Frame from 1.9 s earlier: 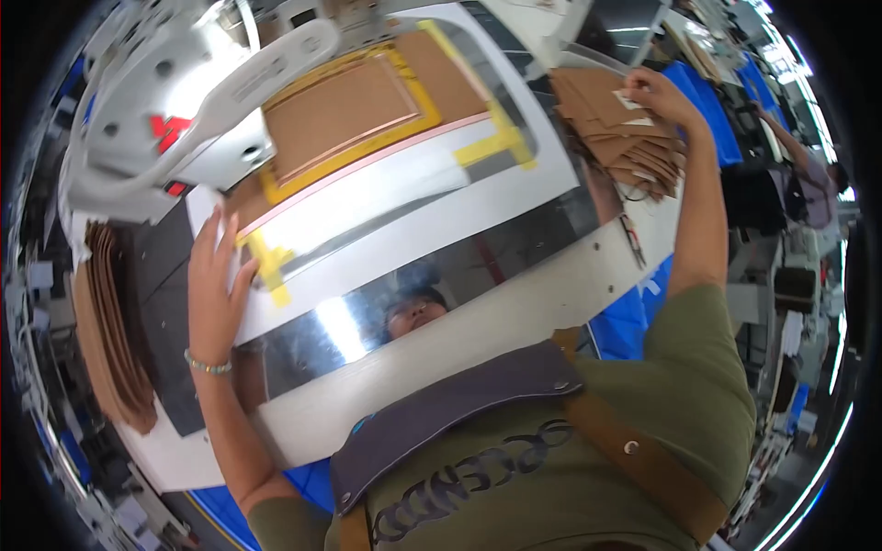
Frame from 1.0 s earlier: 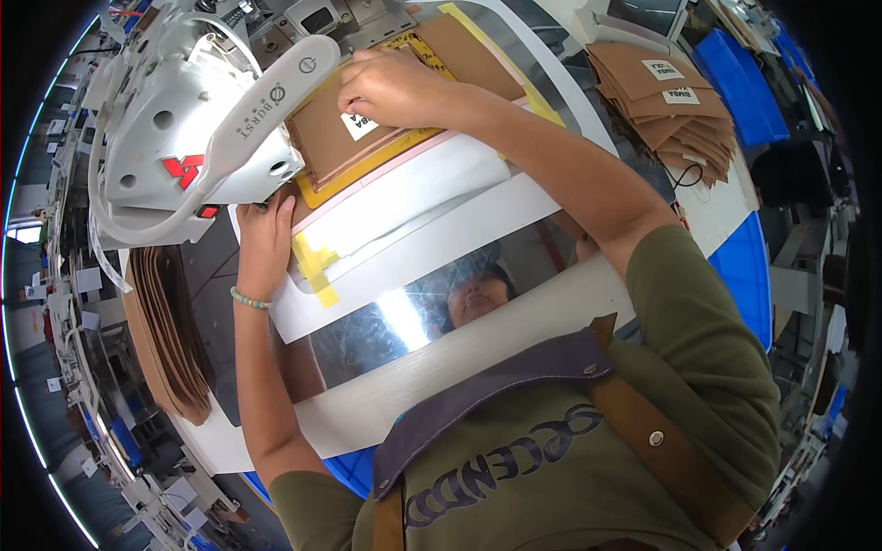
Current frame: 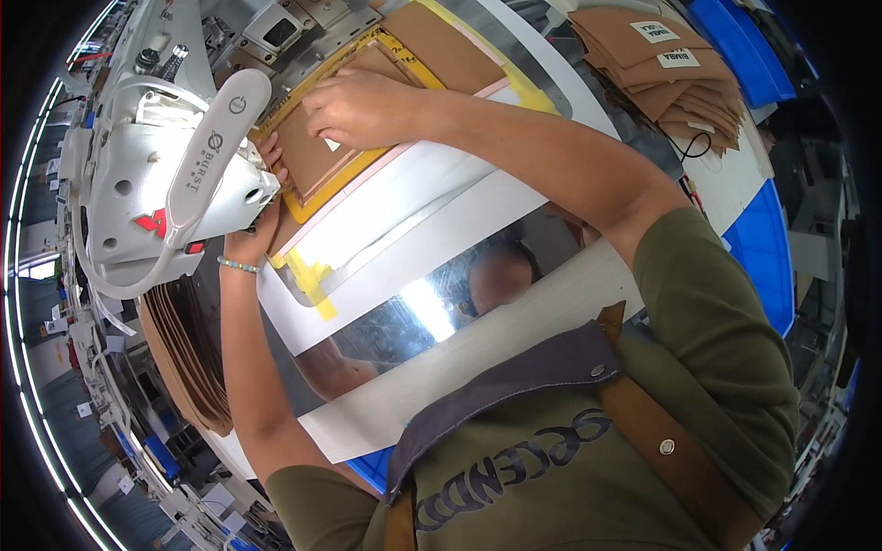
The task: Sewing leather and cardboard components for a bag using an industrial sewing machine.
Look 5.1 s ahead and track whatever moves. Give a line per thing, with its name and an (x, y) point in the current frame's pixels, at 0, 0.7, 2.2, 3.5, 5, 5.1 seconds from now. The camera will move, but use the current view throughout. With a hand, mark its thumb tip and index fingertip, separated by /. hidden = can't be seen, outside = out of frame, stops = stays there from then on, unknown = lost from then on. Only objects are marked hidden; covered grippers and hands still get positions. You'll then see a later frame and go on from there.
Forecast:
small brown patch with white label: (335, 134) (334, 140) (367, 160) (391, 175) (331, 209) (328, 208)
large brown bag panel: (347, 121) (347, 121) (372, 163) (387, 182) (327, 220) (324, 219)
left hand: (281, 175)/(281, 146) (281, 176)/(283, 147) (258, 221)/(257, 210) (357, 227)/(351, 185) (364, 214)/(349, 179) (363, 213)/(349, 179)
right hand: (326, 138)/(321, 140) (341, 153)/(311, 180) (331, 170)/(316, 177) (467, 123)/(424, 110) (402, 161)/(382, 153) (398, 163)/(380, 156)

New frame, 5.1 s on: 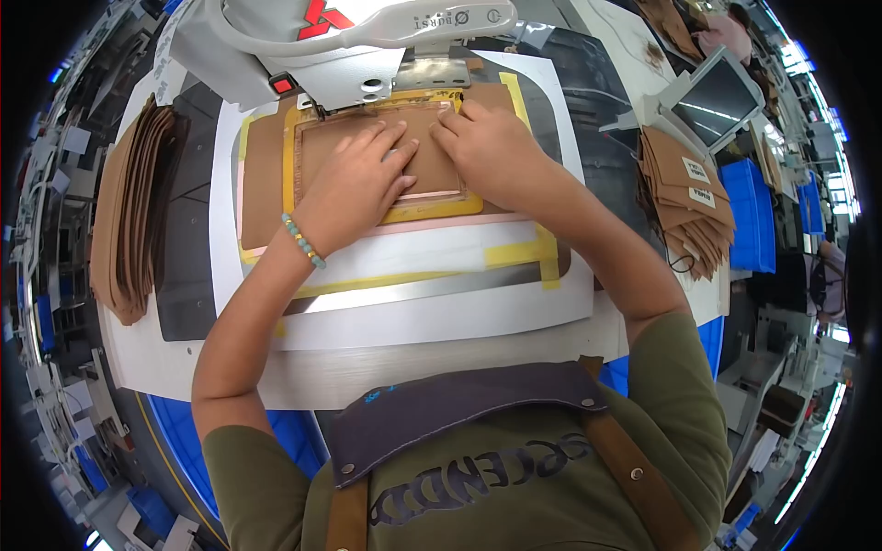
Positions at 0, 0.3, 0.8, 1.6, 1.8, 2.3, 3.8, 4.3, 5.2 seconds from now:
small brown patch with white label: (378, 157) (356, 165) (329, 171) (324, 168) (325, 169) (326, 165) (323, 110) (314, 117) (314, 117)
large brown bag panel: (378, 161) (356, 169) (330, 175) (327, 173) (329, 174) (330, 170) (330, 114) (324, 121) (324, 121)
left hand: (407, 180)/(413, 144) (398, 182)/(406, 145) (377, 175)/(381, 142) (349, 228)/(369, 194) (357, 230)/(377, 192) (361, 230)/(377, 188) (317, 136)/(327, 113) (217, 152)/(218, 129) (317, 128)/(306, 115)
right hand: (458, 158)/(449, 143) (438, 166)/(422, 141) (408, 172)/(399, 147) (404, 164)/(379, 146) (410, 166)/(386, 148) (408, 185)/(385, 166) (503, 165)/(478, 147) unknown

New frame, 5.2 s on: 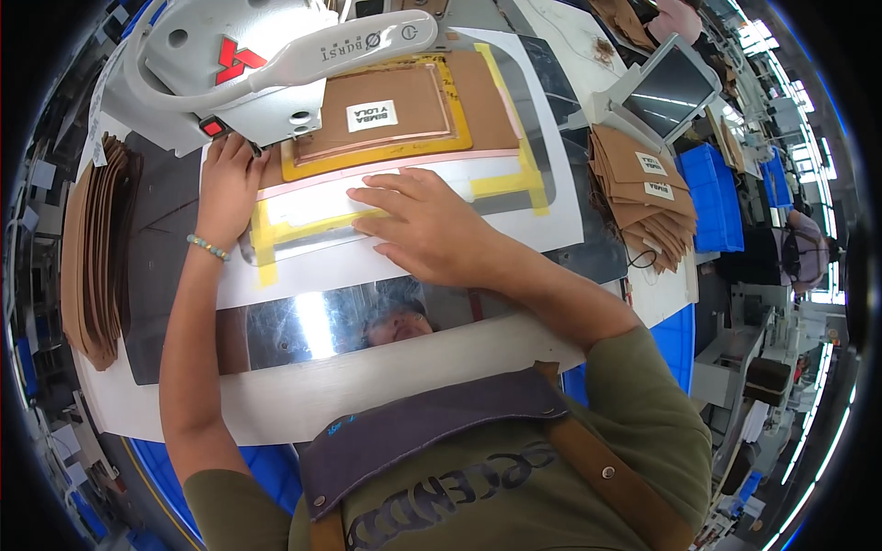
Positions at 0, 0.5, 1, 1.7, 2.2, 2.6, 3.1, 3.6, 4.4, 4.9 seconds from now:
small brown patch with white label: (371, 113) (377, 109) (93, 427) (225, 478) (225, 462) (225, 472) hidden hidden hidden hidden
large brown bag panel: (379, 117) (378, 114) (102, 366) (225, 477) (218, 454) (218, 475) hidden hidden hidden hidden
stack of white backing sheets: (361, 194) (361, 194) (361, 194) (361, 194) (361, 194) (361, 194) (361, 194) (361, 194) (374, 187) (381, 188)
left hand: (260, 155)/(249, 141) (242, 146)/(245, 143) (55, 393)/(39, 373) (240, 518)/(224, 508) (237, 457)/(207, 458) (125, 448)/(118, 440) (531, 384)/(574, 352) (489, 381)/(504, 366) (317, 221)/(321, 186) (314, 218)/(335, 182)
right hand: (380, 247)/(360, 224) (386, 242)/(376, 233) (399, 223)/(383, 217) (403, 220)/(378, 208) (397, 229)/(373, 217) (405, 312)/(381, 308) (454, 301)/(451, 297) (379, 358)/(377, 355) (447, 194)/(431, 178) (447, 191)/(439, 186)

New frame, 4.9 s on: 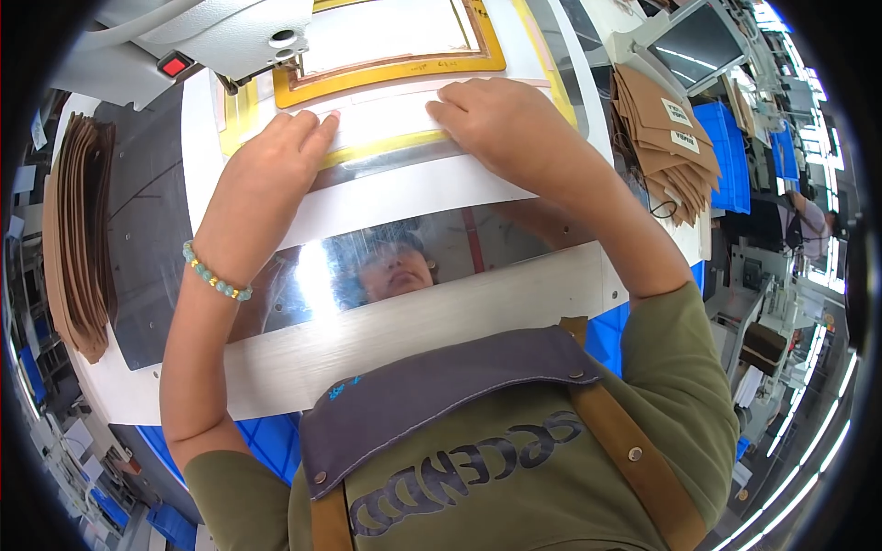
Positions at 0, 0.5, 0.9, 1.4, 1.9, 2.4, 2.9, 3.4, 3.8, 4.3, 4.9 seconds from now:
stack of white backing sheets: (386, 120) (382, 112) (383, 114) (389, 105) (388, 107) (390, 109) (395, 103) (401, 102) (402, 101) stops
left hand: (308, 157)/(332, 115) (311, 144)/(327, 112) (314, 146)/(335, 107) (326, 139)/(345, 103) (322, 140)/(349, 101) (320, 139)/(336, 105) (350, 132)/(355, 109) (343, 128)/(356, 107) (345, 127)/(359, 98) (334, 127)/(354, 102) (340, 123)/(350, 101)
right hand: (461, 122)/(453, 116) (438, 133)/(435, 108) (445, 123)/(442, 112) (446, 106)/(439, 97) (453, 114)/(445, 108) (454, 109)/(448, 102) (448, 99)/(436, 90) (460, 104)/(448, 95) (457, 102)/(439, 93) (485, 97)/(457, 89) (490, 96)/(460, 90)

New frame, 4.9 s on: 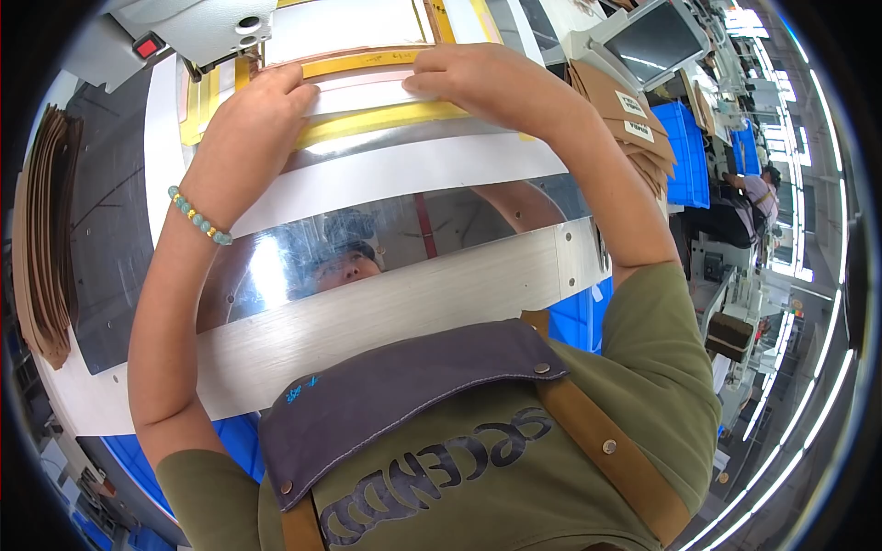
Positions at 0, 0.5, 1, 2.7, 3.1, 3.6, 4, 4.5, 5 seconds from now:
stack of white backing sheets: (362, 96) (361, 94) (354, 45) (358, 107) (343, 110) (348, 116) (346, 114) (337, 116) (336, 118)
left hand: (296, 115)/(306, 93) (312, 121)/(315, 92) (278, 84)/(284, 67) (277, 148)/(267, 102) (285, 149)/(261, 113) (269, 162)/(240, 128) (268, 158)/(252, 130) (273, 146)/(256, 126) (272, 148)/(257, 128)
right hand: (444, 88)/(414, 83) (422, 85)/(413, 76) (440, 47)/(418, 33) (460, 102)/(465, 79) (450, 111)/(448, 92) (467, 101)/(472, 78) (436, 125)/(438, 92) (330, 120)/(329, 98) (312, 126)/(319, 106)

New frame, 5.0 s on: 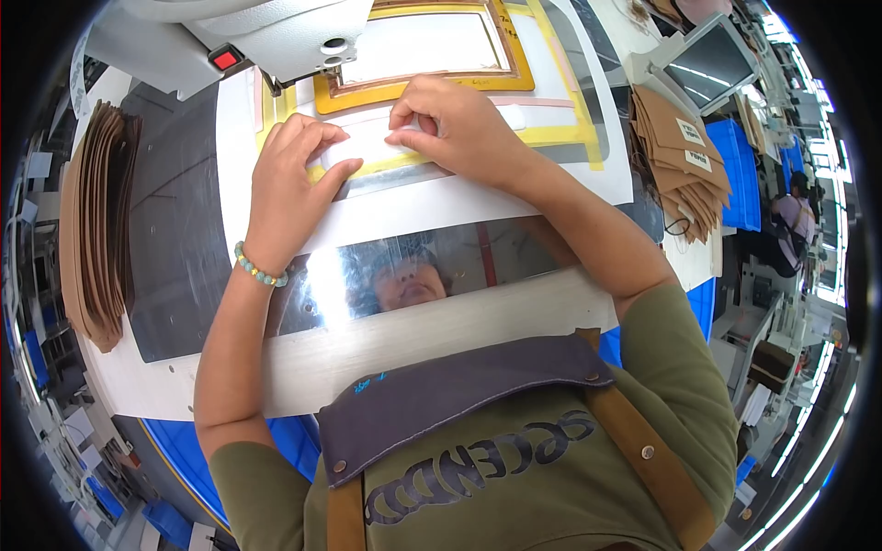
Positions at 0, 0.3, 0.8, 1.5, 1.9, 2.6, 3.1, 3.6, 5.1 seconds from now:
single white backing sheet: (376, 139) (376, 136) (383, 132) (407, 54) (375, 62) (390, 55) (415, 54) stops
left hand: (350, 163)/(336, 143) (350, 163)/(339, 141) (353, 162)/(339, 140) (322, 157)/(315, 123) (342, 161)/(316, 120) (341, 159)/(316, 115) (334, 156)/(313, 102) (345, 160)/(314, 104) (346, 149)/(319, 108)
right hand: (392, 145)/(398, 126) (389, 134)/(400, 123) (389, 137)/(403, 126) (424, 54)/(434, 65) (378, 80)/(403, 82) (368, 88)/(381, 86) (473, 49)/(473, 49) (492, 68)/(489, 69) (432, 49)/(421, 61)

